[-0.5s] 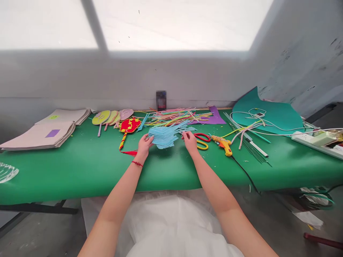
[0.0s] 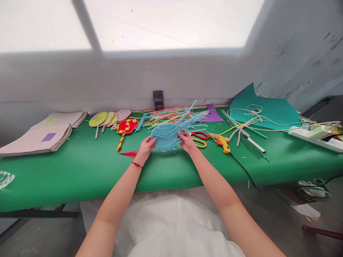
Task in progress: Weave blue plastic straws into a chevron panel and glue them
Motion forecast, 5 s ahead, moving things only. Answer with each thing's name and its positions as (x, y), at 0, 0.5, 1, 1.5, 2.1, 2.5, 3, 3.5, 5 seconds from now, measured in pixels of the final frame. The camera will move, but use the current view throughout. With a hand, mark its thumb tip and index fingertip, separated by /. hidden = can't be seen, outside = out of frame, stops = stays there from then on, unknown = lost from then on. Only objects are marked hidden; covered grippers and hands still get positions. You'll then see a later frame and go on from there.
blue chevron woven panel: (166, 136) (166, 137) (167, 138) (167, 143) (167, 145) (168, 147) stops
bunch of blue straws: (140, 122) (140, 122) (140, 122) (140, 122) (140, 122) (140, 122) (142, 121) (138, 115) (163, 133)
left hand: (157, 139)/(156, 136) (156, 139)/(155, 136) (157, 139)/(157, 137) (158, 141)/(156, 138) (159, 144)/(157, 139) (158, 145)/(157, 140) (146, 131)/(145, 126) (141, 119)/(141, 115) (165, 141)/(163, 133)
right hand: (178, 133)/(180, 132) (178, 134)/(181, 133) (178, 132)/(179, 132) (180, 132)/(182, 131) (192, 130)/(201, 128) (189, 134)/(191, 124) (181, 137)/(181, 133) (183, 136)/(182, 132) (170, 138)/(170, 142)

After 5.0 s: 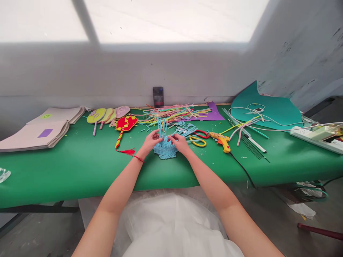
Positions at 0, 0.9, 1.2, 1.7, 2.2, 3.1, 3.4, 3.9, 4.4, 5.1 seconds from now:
bunch of blue straws: (162, 131) (140, 125) (131, 126) (132, 130) stops
single blue straw: hidden (178, 134) (175, 135) (167, 136) (167, 138) (169, 138) (170, 138) (171, 138) (179, 133) (172, 140)
left hand: (164, 139)/(162, 131) (148, 129)/(147, 129) (135, 131)/(130, 127) (164, 135)/(167, 140) (168, 141)/(168, 145) (167, 142)/(168, 145) (168, 142)/(169, 145) (168, 142)/(171, 144) (156, 137)/(158, 136) (161, 139)/(161, 136)
right hand: (169, 137)/(169, 141) (176, 130)/(178, 135) (175, 130)/(176, 134) (172, 134)/(172, 136) (169, 137)/(168, 138) (173, 133)/(172, 135) (174, 132)/(173, 134) (176, 131)/(175, 133) (183, 128)/(182, 130) (171, 136)/(172, 139)

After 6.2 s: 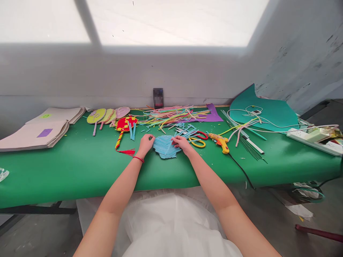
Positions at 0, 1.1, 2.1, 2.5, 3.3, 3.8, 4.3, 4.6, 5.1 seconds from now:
single blue straw: (173, 141) (177, 134) (179, 137) (178, 137) (168, 139) (170, 140) (173, 139) (168, 141) (172, 140)
left hand: (154, 137)/(155, 138) (156, 139)/(157, 132) (156, 136)/(157, 132) (153, 134)/(154, 131) (168, 140)/(170, 143) (170, 142)/(172, 146) (170, 142)/(172, 147) stops
right hand: (171, 138)/(172, 141) (177, 131)/(177, 135) (178, 132)/(179, 136) (176, 134)/(177, 137) (171, 136)/(171, 139) (172, 135)/(171, 137) (178, 131)/(176, 132) (170, 138)/(169, 140) (174, 134)/(174, 138)

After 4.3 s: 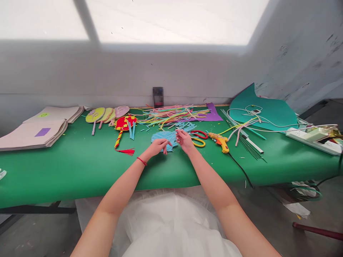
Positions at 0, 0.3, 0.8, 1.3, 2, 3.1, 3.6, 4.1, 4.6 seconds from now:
single blue straw: (173, 138) (168, 141) (171, 140) (168, 141) (174, 139) (171, 141) (166, 141) (163, 137) (170, 139)
left hand: (170, 142)/(171, 146) (170, 141)/(170, 147) (171, 143)/(171, 149) (170, 142)/(170, 147) (172, 145)/(172, 150) (166, 137)/(170, 141) (164, 136)/(164, 138) (154, 129)/(156, 131) (148, 127)/(149, 130)
right hand: (178, 130)/(176, 131) (169, 138)/(168, 140) (173, 133)/(174, 138) (171, 137)/(167, 137) (180, 129)/(178, 131) (172, 134)/(172, 141) (167, 142)/(168, 147) (169, 138)/(166, 141) (172, 135)/(170, 138)

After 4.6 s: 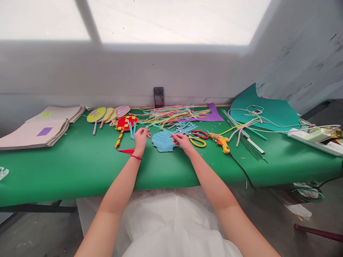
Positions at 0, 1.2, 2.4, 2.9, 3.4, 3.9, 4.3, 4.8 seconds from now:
single blue straw: (170, 138) (166, 138) (166, 149) (165, 149) (165, 150) (165, 150) (169, 151) (168, 150)
left hand: (149, 127)/(150, 130) (163, 137)/(163, 136) (160, 144)/(162, 145) (152, 139)/(154, 139) (154, 140)/(157, 139) (156, 142)/(159, 142) (167, 157)/(165, 144) (169, 163)/(166, 150)
right hand: (172, 135)/(170, 138) (169, 140)/(170, 141) (171, 149)/(172, 151) stops

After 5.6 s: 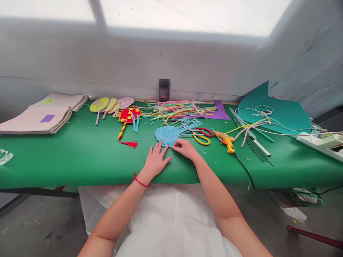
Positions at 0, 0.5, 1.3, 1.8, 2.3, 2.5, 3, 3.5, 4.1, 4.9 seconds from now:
yellow hot glue gun: (227, 140) (227, 140) (227, 140) (227, 140) (227, 140) (227, 140) (227, 140) (227, 138) (228, 137) (201, 130)
right hand: (173, 147)/(174, 149) (172, 147)/(171, 146) (173, 146)/(170, 147) (173, 143)/(170, 146) (176, 142)/(174, 144) (179, 143)/(175, 144) (190, 137)/(184, 135) (223, 140)/(231, 140) (224, 140)/(231, 142) (196, 137)/(205, 134)

